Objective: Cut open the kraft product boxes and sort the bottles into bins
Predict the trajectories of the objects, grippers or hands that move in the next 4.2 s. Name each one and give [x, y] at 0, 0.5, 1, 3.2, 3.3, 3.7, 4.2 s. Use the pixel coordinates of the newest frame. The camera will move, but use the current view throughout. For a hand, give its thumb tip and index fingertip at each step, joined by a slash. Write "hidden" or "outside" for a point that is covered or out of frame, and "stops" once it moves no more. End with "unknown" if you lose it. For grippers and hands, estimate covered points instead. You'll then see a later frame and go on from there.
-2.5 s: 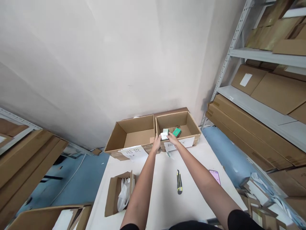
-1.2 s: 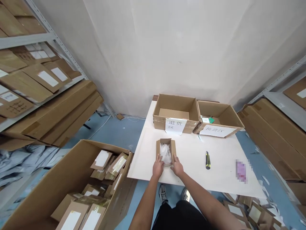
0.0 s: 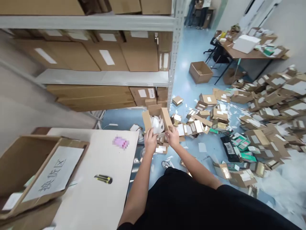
open kraft box with white packing: [157, 123] [172, 129] hidden hidden hidden hidden hidden
left hand: [157, 136]/[160, 135] [167, 126]/[171, 120] [119, 171]/[116, 162] outside outside outside outside
right hand: [166, 134]/[164, 132] [177, 126]/[178, 116] [131, 151]/[124, 141] outside unknown

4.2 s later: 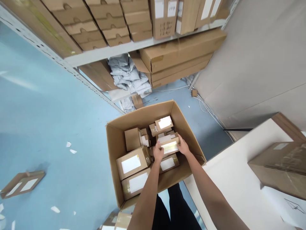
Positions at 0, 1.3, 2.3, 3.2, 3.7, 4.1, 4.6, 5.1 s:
taped kraft box with white label: [169, 145] outside outside outside outside outside outside outside
left hand: [162, 148]/[159, 142] outside outside outside outside outside outside outside
right hand: [178, 145]/[178, 134] outside outside outside outside outside outside outside

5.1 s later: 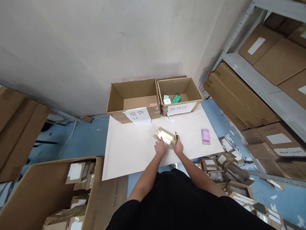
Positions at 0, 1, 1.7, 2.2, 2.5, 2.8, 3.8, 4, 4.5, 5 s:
taped kraft box with white label: [165, 137] [164, 137] [165, 137] [163, 137] [162, 137] [160, 142] [159, 141] [160, 141] [160, 143] [150, 140]
yellow and black utility knife: [176, 138] [181, 141] [177, 139] [176, 131] [174, 140] [175, 131] [181, 147] [177, 144] [170, 140] [157, 147]
left hand: [168, 144]/[161, 137] [165, 141]/[163, 135] [159, 138]/[158, 132] [160, 145]/[163, 136] [160, 147]/[161, 135] [162, 145]/[161, 138] [164, 144]/[161, 136] [166, 144]/[161, 137] [160, 153]/[153, 142] [148, 153]/[144, 146]
right hand: [172, 142]/[177, 135] [177, 138]/[178, 141] [171, 138]/[175, 139] [169, 134]/[174, 133] [167, 144]/[173, 141] [171, 130]/[173, 132] [175, 142]/[178, 147] [173, 142]/[176, 144] [168, 135]/[169, 138] [157, 140]/[158, 144]

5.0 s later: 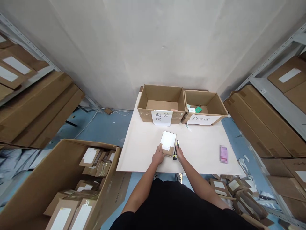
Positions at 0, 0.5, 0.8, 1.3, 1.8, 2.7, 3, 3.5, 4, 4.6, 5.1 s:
taped kraft box with white label: [168, 142] [150, 142] [153, 141] [164, 146] stops
yellow and black utility knife: [176, 151] [159, 152] [163, 152] [168, 143] [164, 138] [163, 138] [165, 146] [179, 169] [179, 143] [179, 151] [180, 155]
left hand: [164, 154]/[161, 147] [145, 146]/[142, 137] [149, 147]/[150, 139] [163, 154]/[162, 144] [162, 155]/[162, 145] [162, 155]/[162, 144] [162, 155]/[162, 143] [162, 154]/[163, 143] [164, 153]/[161, 145] [163, 149]/[165, 142] [163, 150]/[165, 143]
right hand: [176, 144]/[175, 148] [156, 145]/[156, 148] [161, 145]/[161, 148] [166, 146]/[168, 139] [163, 141]/[163, 136] [163, 144]/[163, 138] [166, 154]/[165, 148] [178, 171]/[179, 165] [171, 144]/[179, 141] [177, 145]/[177, 150] [175, 149]/[177, 156]

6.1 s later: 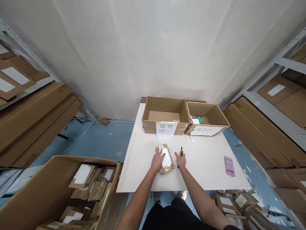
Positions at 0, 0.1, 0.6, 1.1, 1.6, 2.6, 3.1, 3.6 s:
taped kraft box with white label: [165, 158] [163, 158] [171, 158] [171, 157] [171, 158] [174, 157] [180, 157] [181, 158]
yellow and black utility knife: [181, 156] [177, 164] [188, 153] [186, 156] [186, 159] [191, 160] stops
left hand: [160, 163]/[164, 155] [160, 164]/[166, 154] [172, 164]/[172, 158] [170, 164]/[172, 158] [170, 166]/[172, 159] [172, 160]/[168, 151] [181, 158]/[173, 151] [182, 160]/[173, 154]
right hand: [174, 153]/[178, 155] [172, 160]/[177, 161] [185, 150]/[187, 153] [183, 154]/[186, 160] [184, 160]/[186, 164] [202, 164]/[204, 160] [226, 169]/[223, 166] [206, 165]/[205, 161]

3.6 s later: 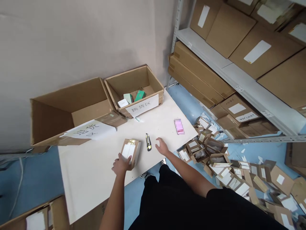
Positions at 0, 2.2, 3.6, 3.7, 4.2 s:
taped kraft box with white label: [129, 153] [138, 154] [137, 157] [136, 156] [129, 155]
left hand: [130, 155]/[119, 154] [126, 163]/[119, 160] [144, 173]/[142, 168] [144, 172]/[142, 167] [136, 167]/[135, 164]
right hand: [156, 144]/[156, 139] [146, 148]/[147, 139] [135, 140]/[134, 135] [134, 137]/[134, 132] [133, 144]/[130, 138]

